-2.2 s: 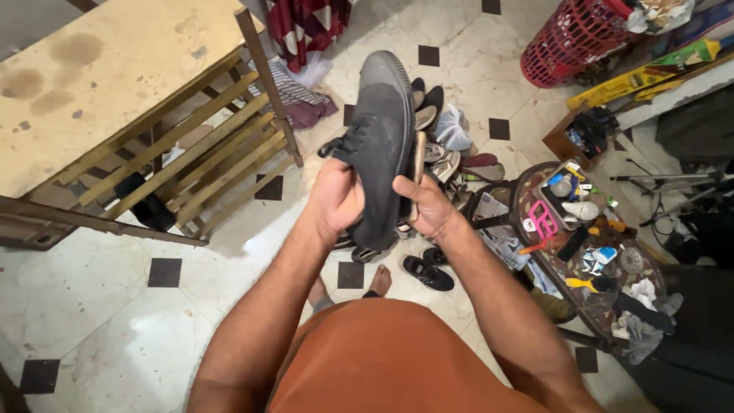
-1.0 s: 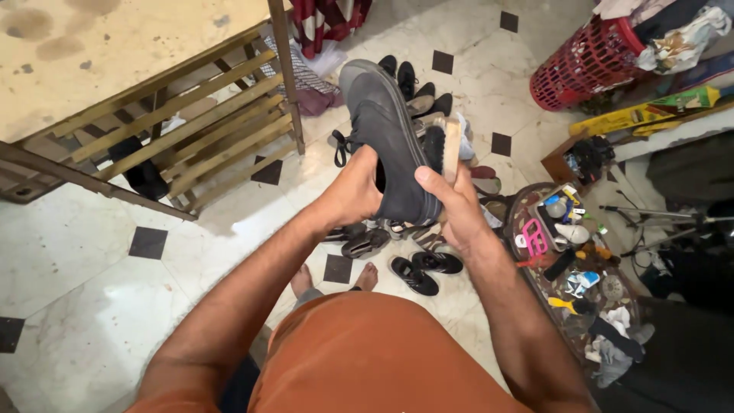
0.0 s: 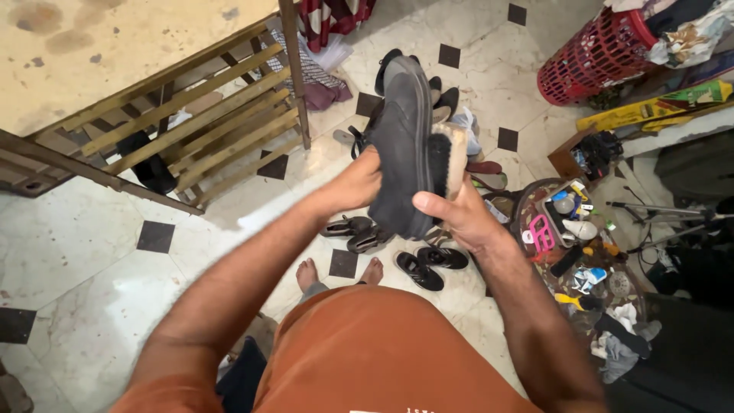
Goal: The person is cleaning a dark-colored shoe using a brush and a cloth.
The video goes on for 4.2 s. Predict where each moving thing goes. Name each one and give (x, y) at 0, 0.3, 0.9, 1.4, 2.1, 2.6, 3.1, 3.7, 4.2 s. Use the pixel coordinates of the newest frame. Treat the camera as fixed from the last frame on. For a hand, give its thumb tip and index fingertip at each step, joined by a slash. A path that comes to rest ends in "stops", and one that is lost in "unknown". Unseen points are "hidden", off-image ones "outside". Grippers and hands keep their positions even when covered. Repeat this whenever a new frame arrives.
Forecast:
dark grey lace-up sneaker: (403, 147) (387, 151) (392, 156) (394, 183) (408, 168) (425, 153) (415, 153) (408, 162) (362, 204)
wooden shoe brush with black bristles: (448, 163) (430, 171) (445, 159) (445, 146) (345, 241) (367, 219) (358, 227) (347, 235) (373, 185)
left hand: (409, 180)/(424, 159) (419, 163)/(427, 145) (397, 158)/(399, 137) (401, 155)/(415, 145) (409, 191)/(423, 157) (404, 176)/(423, 165) (396, 174)/(415, 172) (389, 189)/(399, 185) (375, 190)/(389, 180)
right hand: (420, 199)/(411, 159) (400, 212)/(398, 165) (425, 185)/(403, 174) (426, 178)/(440, 129) (375, 241)/(350, 215) (390, 226)/(369, 194) (379, 228)/(364, 197) (376, 226)/(347, 195) (349, 222)/(364, 164)

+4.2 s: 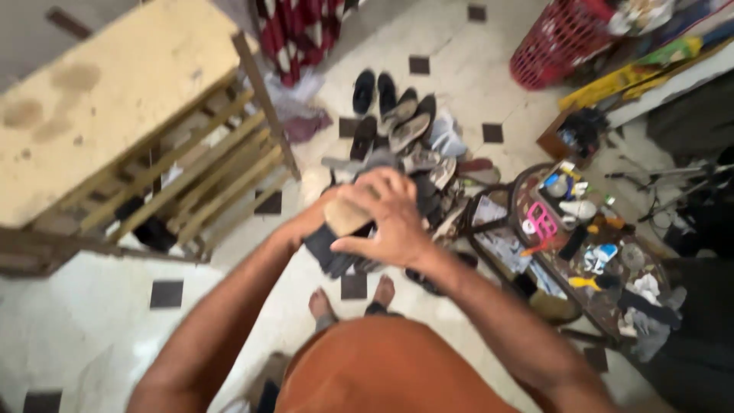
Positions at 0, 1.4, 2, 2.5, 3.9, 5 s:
dark grey lace-up sneaker: (350, 229) (349, 224) (366, 181) (353, 216) (355, 209) (365, 210)
wooden shoe brush with black bristles: (353, 211) (346, 215) (333, 234) (388, 173) (341, 216) (417, 138)
left hand: (359, 213)/(372, 201) (354, 209)/(364, 202) (350, 213)/(362, 201) (363, 203)/(377, 197) (355, 199)/(365, 199) (370, 204)/(385, 196)
right hand: (336, 252)/(341, 193) (336, 247)/(339, 194) (324, 268)/(322, 210) (369, 204)/(377, 159) (335, 247)/(335, 195) (395, 165)/(404, 124)

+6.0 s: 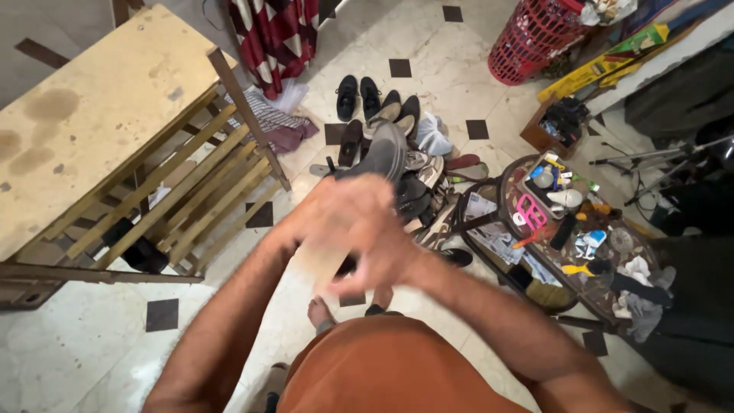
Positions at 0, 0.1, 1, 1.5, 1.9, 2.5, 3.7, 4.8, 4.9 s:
dark grey lace-up sneaker: (374, 170) (347, 237) (393, 175) (347, 174) (357, 199) (345, 178) (344, 193) (337, 183) (333, 182)
wooden shoe brush with black bristles: (327, 252) (366, 194) (466, 153) (393, 150) (357, 188) (361, 151) (363, 172) (377, 163) (387, 188)
left hand: (358, 222)/(375, 200) (357, 219)/(371, 206) (364, 214)/(386, 195) (344, 178)/(355, 161) (355, 197)/(369, 189) (343, 176)/(355, 167) (353, 194)/(366, 189) (342, 184)/(355, 172) (328, 194)/(337, 189)
right hand: (323, 288)/(313, 228) (345, 236)/(348, 180) (436, 178)/(408, 154) (398, 166)/(415, 125) (360, 211)/(377, 161) (366, 182)/(386, 127) (361, 203)/(364, 160) (372, 190)/(377, 150) (383, 210)/(388, 174)

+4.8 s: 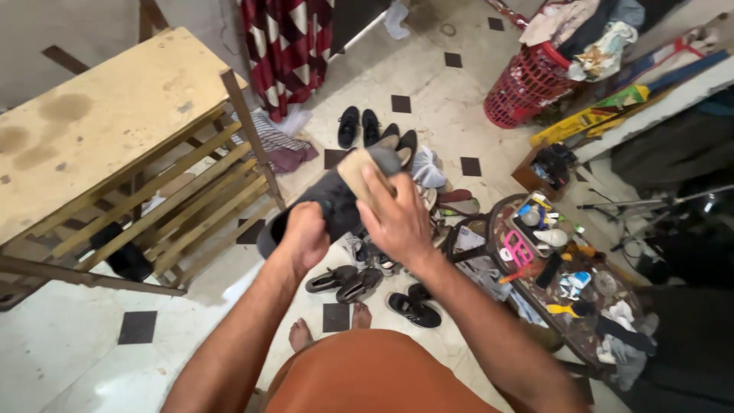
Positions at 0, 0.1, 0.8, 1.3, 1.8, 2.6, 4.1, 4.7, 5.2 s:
dark grey lace-up sneaker: (329, 201) (325, 201) (356, 217) (355, 218) (355, 211) (338, 201) (350, 215) (336, 202) (300, 227)
wooden shoe brush with black bristles: (367, 181) (378, 205) (423, 174) (415, 179) (386, 173) (392, 207) (245, 271) (276, 228) (312, 242)
left hand: (334, 201)/(347, 192) (320, 212)/(328, 208) (317, 236)/(333, 228) (346, 215)/(356, 210) (356, 203)/(369, 197) (336, 199)/(350, 190) (362, 233)/(368, 223) (359, 224)/(364, 225) (301, 229)/(308, 214)
right hand: (361, 207)/(368, 169) (371, 227)/(377, 193) (384, 205)/(403, 166) (388, 212)/(399, 176) (377, 205)/(384, 169) (387, 231)/(394, 197) (288, 263)/(254, 247) (317, 236)/(292, 209) (330, 250)/(329, 219)

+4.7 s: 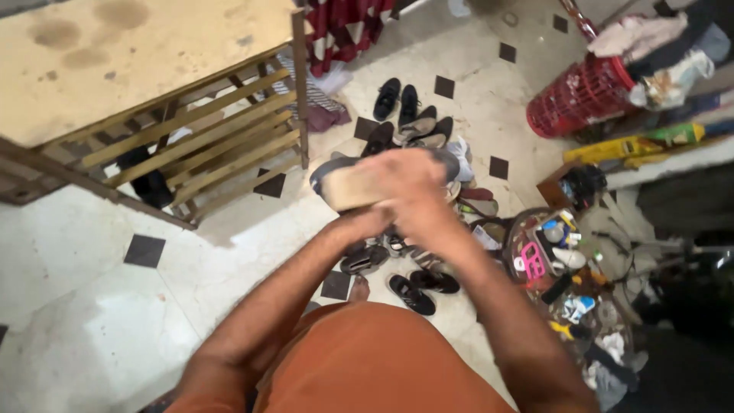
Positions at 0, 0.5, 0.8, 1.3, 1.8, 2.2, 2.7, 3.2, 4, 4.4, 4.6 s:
dark grey lace-up sneaker: (384, 172) (341, 191) (326, 201) (261, 207) (203, 303) (173, 280) (152, 255) (156, 216) (190, 179) (196, 200) (201, 209)
wooden shoe brush with black bristles: (358, 186) (379, 205) (344, 213) (265, 241) (257, 187) (220, 139) (203, 72) (199, 56) stops
left hand: (403, 199)/(407, 202) (347, 191)/(356, 178) (331, 201)/(336, 201) (245, 224)/(254, 212) (218, 301)/(219, 292) (181, 288)/(188, 286) (165, 281)/(163, 283) (154, 247)/(164, 243) (199, 230)/(179, 227) (234, 247)/(213, 235) (227, 241)/(221, 234)
right hand: (378, 203)/(362, 170) (379, 220)/(382, 188) (339, 233)/(347, 192) (293, 266)/(279, 228) (290, 185)/(268, 197) (246, 135)/(241, 146) (214, 68)/(214, 69) (209, 223)/(199, 206) (234, 212)/(224, 185) (229, 230)/(238, 222) (236, 233)/(240, 233)

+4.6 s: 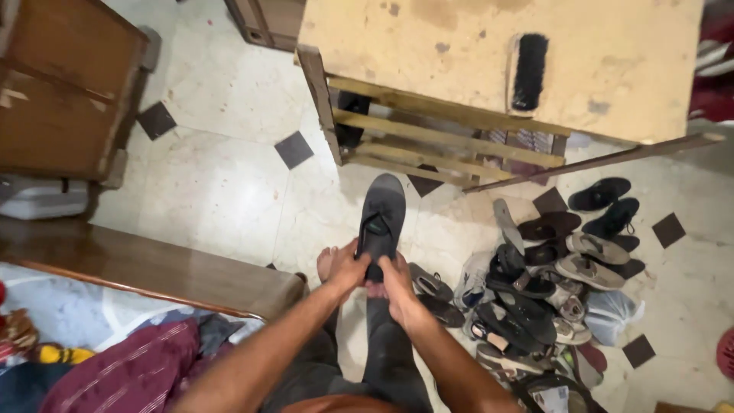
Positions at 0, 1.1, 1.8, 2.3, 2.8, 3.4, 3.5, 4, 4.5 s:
dark grey lace-up sneaker: (380, 226) (366, 126) (374, 127) stops
wooden shoe brush with black bristles: (528, 73) (528, 73) (528, 73) (528, 73) (528, 73) (528, 73) (528, 73) (485, 83) (390, 49)
left hand: (368, 255)/(367, 238) (365, 146)/(369, 146) (356, 272)/(359, 260) (458, 380)/(482, 377) outside (568, 314)/(582, 307) (563, 246)/(574, 243) (573, 179)/(576, 164) (427, 81)/(417, 71)
right hand: (382, 257)/(382, 251) (372, 139)/(373, 145) (360, 277)/(355, 265) (448, 382)/(441, 365) outside outside outside/(614, 412) (666, 397)/(649, 378) (632, 369)/(620, 356)

